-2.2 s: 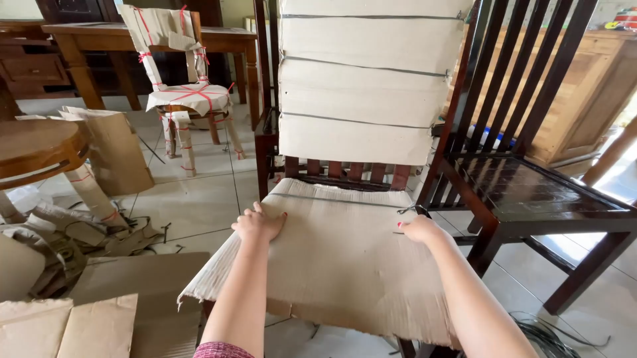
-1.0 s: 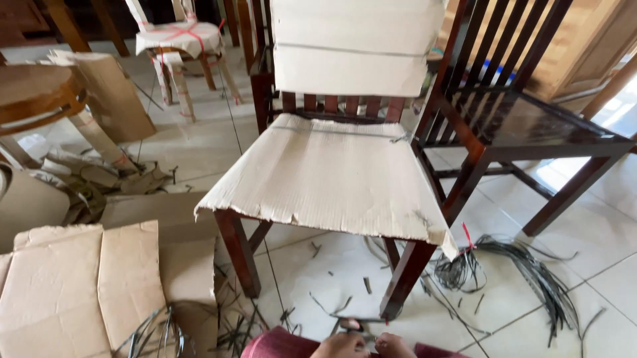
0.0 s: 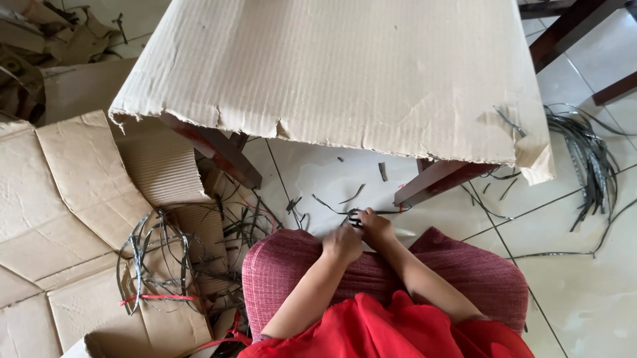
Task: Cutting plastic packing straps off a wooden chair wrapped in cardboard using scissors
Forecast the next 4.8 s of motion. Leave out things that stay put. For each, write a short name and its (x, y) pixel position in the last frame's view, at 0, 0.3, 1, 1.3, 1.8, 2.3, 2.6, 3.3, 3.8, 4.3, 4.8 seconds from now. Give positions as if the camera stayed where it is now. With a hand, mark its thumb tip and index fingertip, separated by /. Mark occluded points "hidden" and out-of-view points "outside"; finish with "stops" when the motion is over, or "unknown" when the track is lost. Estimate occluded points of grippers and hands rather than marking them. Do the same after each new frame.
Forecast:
black-handled scissors: (355, 219) (357, 234) (362, 238) (468, 284) (537, 285) (567, 300) (592, 289) (545, 288) (493, 299) (615, 271) (565, 245)
dark plastic packing strap: (384, 212) (384, 212) (384, 212) (384, 212) (384, 212) (420, 229) (499, 251) (464, 288) (431, 285) (448, 255) (455, 265)
left hand: (361, 233)/(353, 237) (348, 200)/(350, 215) (375, 230)/(351, 222) (381, 244)/(378, 230) (381, 240)/(385, 221) (402, 247)/(408, 244) (504, 315)/(531, 314) outside/(502, 350) outside/(449, 304) (472, 319)/(477, 285) (483, 317)/(490, 310)
right hand: (360, 228)/(362, 221) (358, 240)/(355, 229) (371, 253)/(373, 248) (465, 292)/(463, 276) (488, 296)/(476, 293) (501, 304)/(483, 286) (513, 285)/(494, 274) (476, 285)/(485, 269) (460, 293)/(469, 281) (550, 260)/(556, 260) (529, 245)/(529, 247)

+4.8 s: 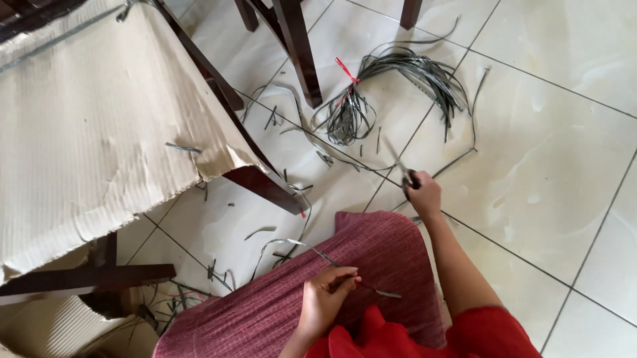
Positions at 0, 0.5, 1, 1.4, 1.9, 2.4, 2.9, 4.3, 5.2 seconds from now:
black-handled scissors: (404, 171) (375, 178) (388, 184) (320, 261) (276, 279) (261, 276) (271, 226) (226, 257) (226, 257)
dark plastic packing strap: (314, 251) (317, 252) (310, 257) (258, 254) (255, 270) (251, 257) (240, 253) (245, 233) (239, 244)
dark plastic packing strap: (356, 163) (346, 154) (345, 188) (286, 273) (250, 285) (235, 274) (231, 274) (249, 257) (231, 265)
left hand: (356, 281)/(357, 271) (364, 287)/(365, 273) (336, 273)/(342, 267) (283, 279)/(286, 279) (250, 294)/(240, 277) (270, 275)/(271, 288) (257, 265)/(255, 261) (252, 244)/(252, 234) (260, 270)/(261, 265)
right hand: (404, 179)/(408, 179) (386, 185)/(386, 179) (376, 210)/(376, 204) (328, 291)/(324, 273) (284, 305)/(288, 285) (282, 286)/(279, 272) (291, 229)/(299, 226) (289, 235)/(289, 242) (266, 262)/(271, 260)

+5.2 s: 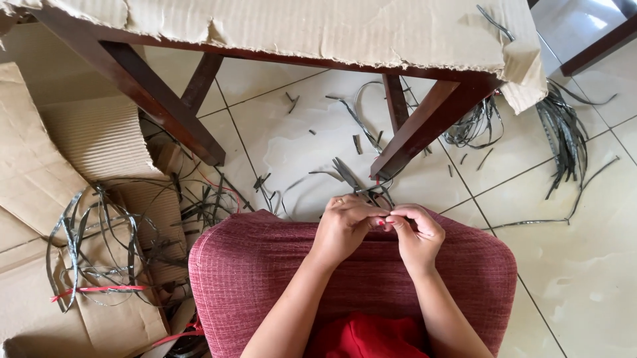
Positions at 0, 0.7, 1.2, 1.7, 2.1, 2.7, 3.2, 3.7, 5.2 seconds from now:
dark plastic packing strap: (333, 179) (320, 182) (319, 181) (319, 181) (318, 180) (320, 157) (320, 201) (322, 198) (326, 198)
left hand: (388, 220)/(387, 214) (379, 210)/(383, 210) (385, 211)/(384, 205) (380, 209)/(380, 204) (381, 208)/(380, 204) (382, 214)/(383, 209) (374, 216)/(371, 211) (384, 217)/(381, 208) (367, 211)/(370, 205)
right hand: (384, 213)/(389, 215) (384, 212)/(386, 211) (387, 210)/(384, 210) (385, 210)/(387, 210) (386, 210)/(385, 210) (382, 217)/(383, 220) (382, 216)/(380, 218) (389, 206)/(387, 212) (375, 207)/(375, 209)

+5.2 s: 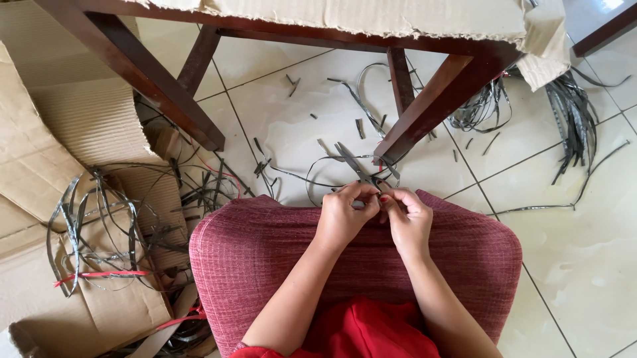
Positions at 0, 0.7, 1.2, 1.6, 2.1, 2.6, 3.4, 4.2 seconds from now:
dark plastic packing strap: (328, 185) (328, 185) (322, 186) (324, 188) (320, 192) (309, 193) stops
left hand: (371, 198)/(374, 192) (384, 201)/(384, 195) (371, 189)/(369, 189) (380, 199)/(374, 197) (350, 177)/(375, 184) (350, 176)/(370, 181) (351, 175)/(367, 177) (364, 179)/(363, 159)
right hand: (379, 194)/(379, 196) (394, 193)/(387, 198) (376, 187)/(376, 186) (381, 177)/(381, 178) (396, 200)/(390, 218) (368, 211)/(366, 211) (369, 209)/(369, 209) (356, 221)/(356, 226)

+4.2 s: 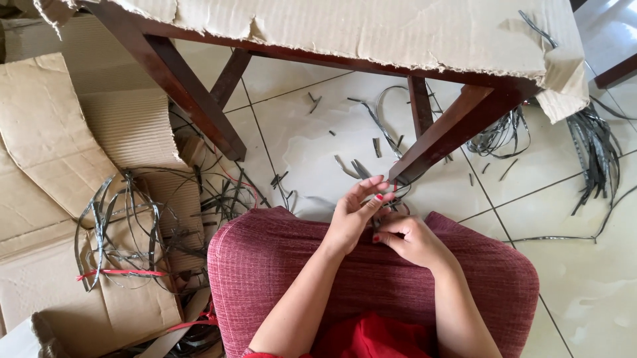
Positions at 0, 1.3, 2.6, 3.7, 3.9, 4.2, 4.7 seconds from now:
dark plastic packing strap: (323, 202) (328, 190) (321, 206) (321, 189) stops
dark plastic packing strap: (398, 196) (405, 187) (415, 197) (457, 204) (468, 208) stops
left hand: (381, 196)/(380, 176) (378, 187)/(391, 190) (371, 189)/(382, 178) (365, 188)/(380, 190) (371, 191)/(384, 193) (383, 198)/(389, 196) (385, 194)/(381, 190)
right hand: (371, 236)/(371, 240) (389, 214)/(384, 219) (377, 255)/(373, 257) (393, 238)/(388, 239) (391, 206)/(388, 199) (381, 190)/(382, 189) (381, 210)/(384, 209)

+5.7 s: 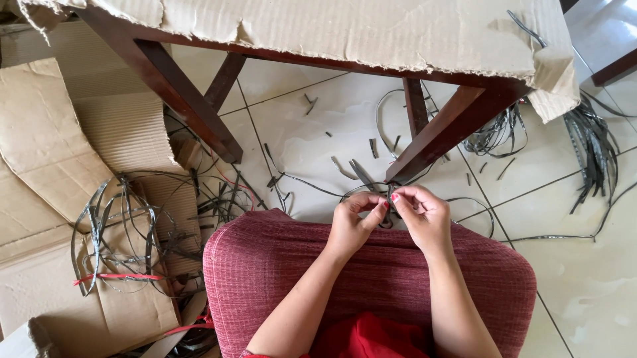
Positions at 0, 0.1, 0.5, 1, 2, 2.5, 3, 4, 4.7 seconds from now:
left hand: (387, 206)/(387, 203) (389, 207)/(388, 203) (388, 204)/(385, 197) (383, 201)/(384, 196) (382, 201)/(382, 199) (381, 201)/(382, 199) (385, 202)/(382, 198) (344, 183)/(345, 176) (366, 191)/(374, 203)
right hand: (394, 198)/(393, 194) (395, 197)/(395, 196) (394, 201)/(393, 201) (393, 201)/(392, 203) (393, 203)/(391, 204) (391, 204)/(390, 204) (385, 201)/(388, 197) (423, 189)/(416, 191) (437, 190)/(431, 194)

